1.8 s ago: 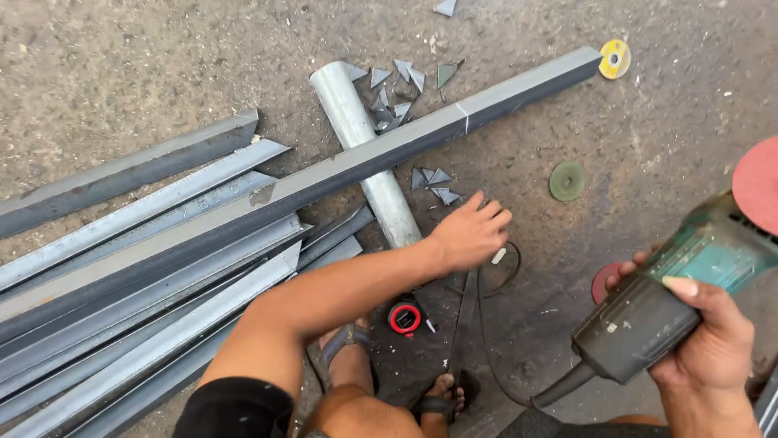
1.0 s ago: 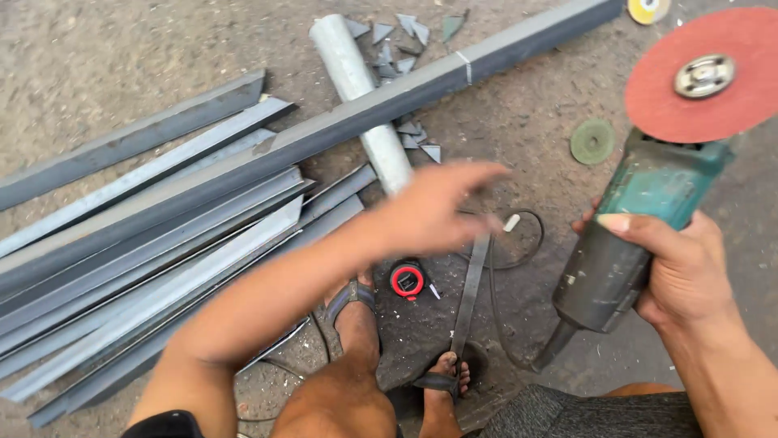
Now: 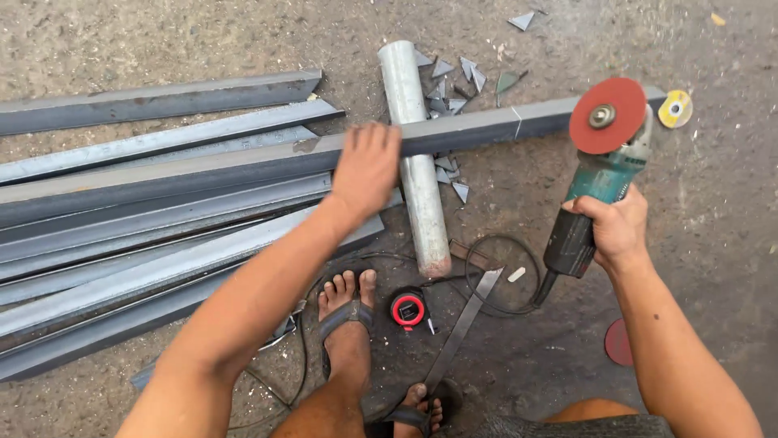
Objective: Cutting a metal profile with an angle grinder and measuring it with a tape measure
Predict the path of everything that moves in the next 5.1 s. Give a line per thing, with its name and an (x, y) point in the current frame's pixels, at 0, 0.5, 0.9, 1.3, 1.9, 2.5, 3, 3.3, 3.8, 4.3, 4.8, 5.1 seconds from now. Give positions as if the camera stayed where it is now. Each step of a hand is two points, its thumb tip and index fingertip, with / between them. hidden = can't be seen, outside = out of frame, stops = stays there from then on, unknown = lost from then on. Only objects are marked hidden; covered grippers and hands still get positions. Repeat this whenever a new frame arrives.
teal angle grinder with red disc: (598, 185) (569, 194) (566, 197) (566, 196) (564, 199) (566, 194) (566, 189) (565, 189) (563, 190) (562, 190) (560, 187) (561, 183)
long grey steel angle bar with chalk mark: (359, 145) (372, 142) stops
left hand: (380, 185)/(396, 127) (368, 176)/(376, 134) (365, 160)/(370, 136) (366, 157)/(371, 137) (368, 158)/(373, 136) (369, 159)/(372, 136) (371, 161)/(375, 133) (371, 163)/(376, 134) (371, 165)/(377, 131) stops
right hand: (573, 205)/(588, 192) (551, 219)/(571, 201) (543, 225)/(568, 207) (547, 224)/(569, 208) (548, 226)/(567, 208) (546, 220)/(568, 203) (542, 219)/(565, 197) (542, 216)/(565, 196) (540, 219)/(564, 197) (538, 218)/(560, 198) (538, 216)/(561, 195) (536, 212)/(562, 190)

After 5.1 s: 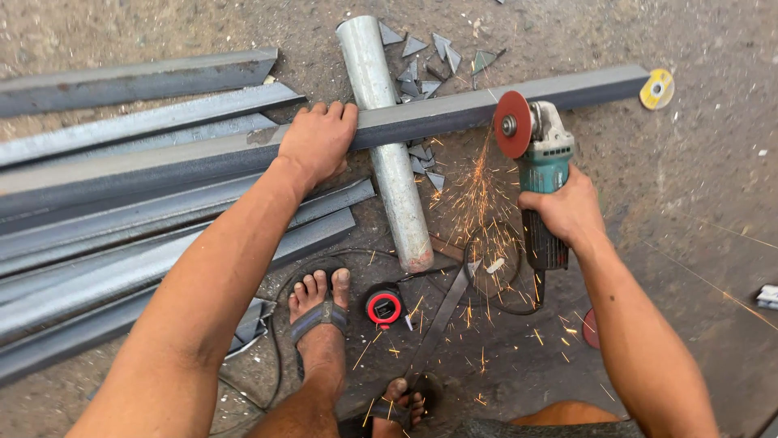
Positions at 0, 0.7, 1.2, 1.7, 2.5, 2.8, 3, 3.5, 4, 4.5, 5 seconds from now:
teal angle grinder with red disc: (543, 174) (540, 185) (542, 178) (549, 169) (546, 177) (544, 179) (553, 163) (557, 165) (559, 166) stops
left hand: (338, 159)/(345, 117) (342, 156)/(342, 118) (344, 156)/(347, 113) (345, 158)/(346, 115) (346, 159)/(346, 115) (344, 155)/(343, 118) (343, 151)/(341, 119) (344, 146)/(345, 126) (345, 148)/(350, 130) stops
right hand: (516, 205)/(544, 180) (519, 213)/(543, 194) (518, 208)/(545, 190) (522, 201)/(549, 178) (518, 206)/(547, 183) (517, 207)/(545, 186) (527, 198)/(554, 173) (527, 202)/(554, 177) (532, 201)/(557, 175) (533, 204)/(556, 177) (537, 208)/(556, 181)

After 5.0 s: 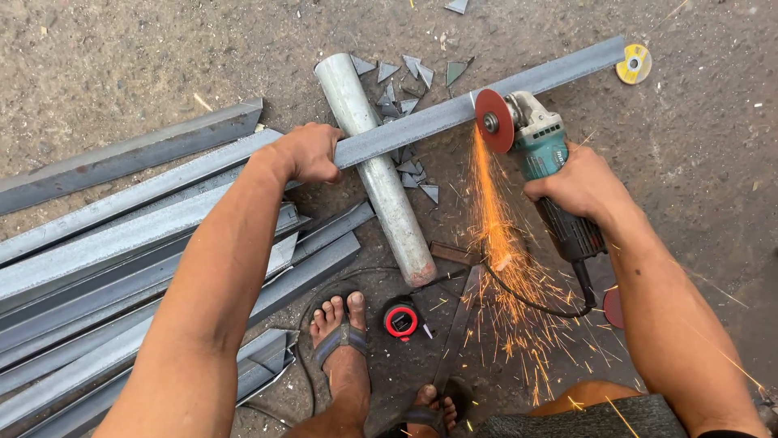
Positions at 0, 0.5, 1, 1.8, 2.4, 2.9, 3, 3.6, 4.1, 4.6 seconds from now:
teal angle grinder with red disc: (545, 159) (544, 162) (540, 148) (541, 153) (539, 156) (539, 148) (539, 149) (540, 153) (539, 156) (537, 141)
right hand: (526, 203)/(542, 172) (524, 202)/(542, 170) (520, 190)/(537, 158) (523, 195)/(539, 167) (525, 199)/(541, 170) (525, 189)/(544, 159) (525, 189)/(543, 162) (524, 193)/(540, 166) (521, 194)/(541, 169) (520, 183)/(541, 154)

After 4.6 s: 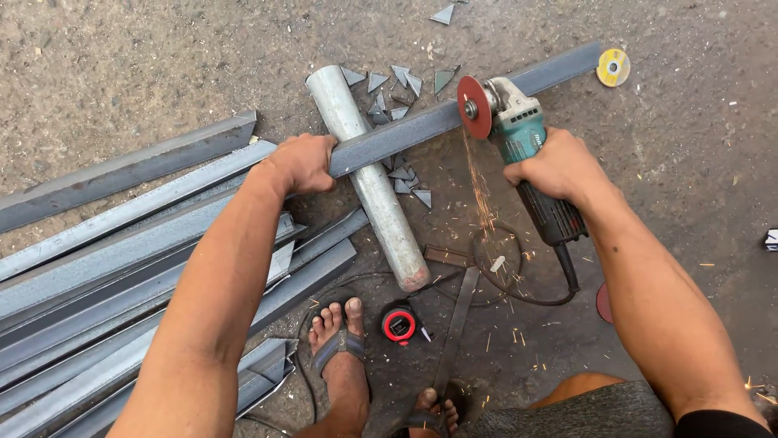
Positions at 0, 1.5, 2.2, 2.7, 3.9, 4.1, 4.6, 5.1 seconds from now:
teal angle grinder with red disc: (524, 144) (521, 157) (521, 159) (521, 153) (517, 143) (517, 130) (582, 169) (536, 173)
left hand: (332, 180)/(332, 160) (326, 176)/(324, 154) (346, 182)/(326, 152) (358, 162)/(333, 148) (354, 167)/(334, 153) (357, 168)/(335, 152) (357, 172)/(328, 159) (348, 187)/(338, 164)
right hand: (509, 184)/(528, 156) (508, 197)/(525, 167) (506, 202)/(522, 174) (506, 192)/(525, 165) (501, 184)/(518, 156) (502, 170)/(522, 145) (565, 201)/(587, 178) (517, 210)/(540, 176)

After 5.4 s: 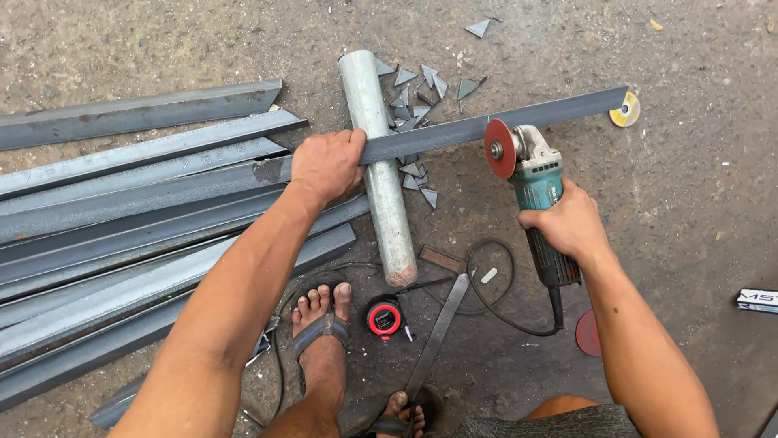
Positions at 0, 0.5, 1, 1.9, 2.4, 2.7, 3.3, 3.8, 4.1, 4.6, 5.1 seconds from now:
teal angle grinder with red disc: (540, 195) (540, 194) (541, 189) (539, 177) (538, 169) (538, 163) (539, 185) (539, 180) (541, 177) (539, 178) (540, 186)
right hand: (520, 226)/(542, 200) (517, 227)/(542, 203) (517, 221)/(538, 196) (513, 212)/(540, 186) (515, 204)/(538, 179) (514, 199)/(537, 173) (513, 218)/(538, 192) (523, 205)/(538, 190) (523, 204)/(540, 186) (524, 205)/(538, 193) (525, 211)/(538, 201)

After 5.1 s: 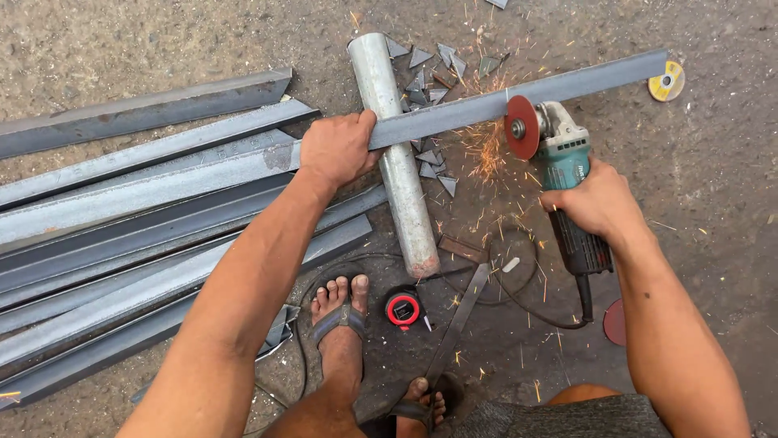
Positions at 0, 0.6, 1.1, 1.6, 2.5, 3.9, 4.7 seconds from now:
teal angle grinder with red disc: (568, 174) (570, 166) (569, 169) (569, 169) (569, 158) (579, 151) (578, 149)
right hand: (550, 202)/(565, 189) (552, 195)/(569, 179) (551, 199)/(568, 188) (546, 206)/(566, 181) (546, 195)/(569, 168) (552, 190)/(571, 161) (555, 184)/(571, 156)

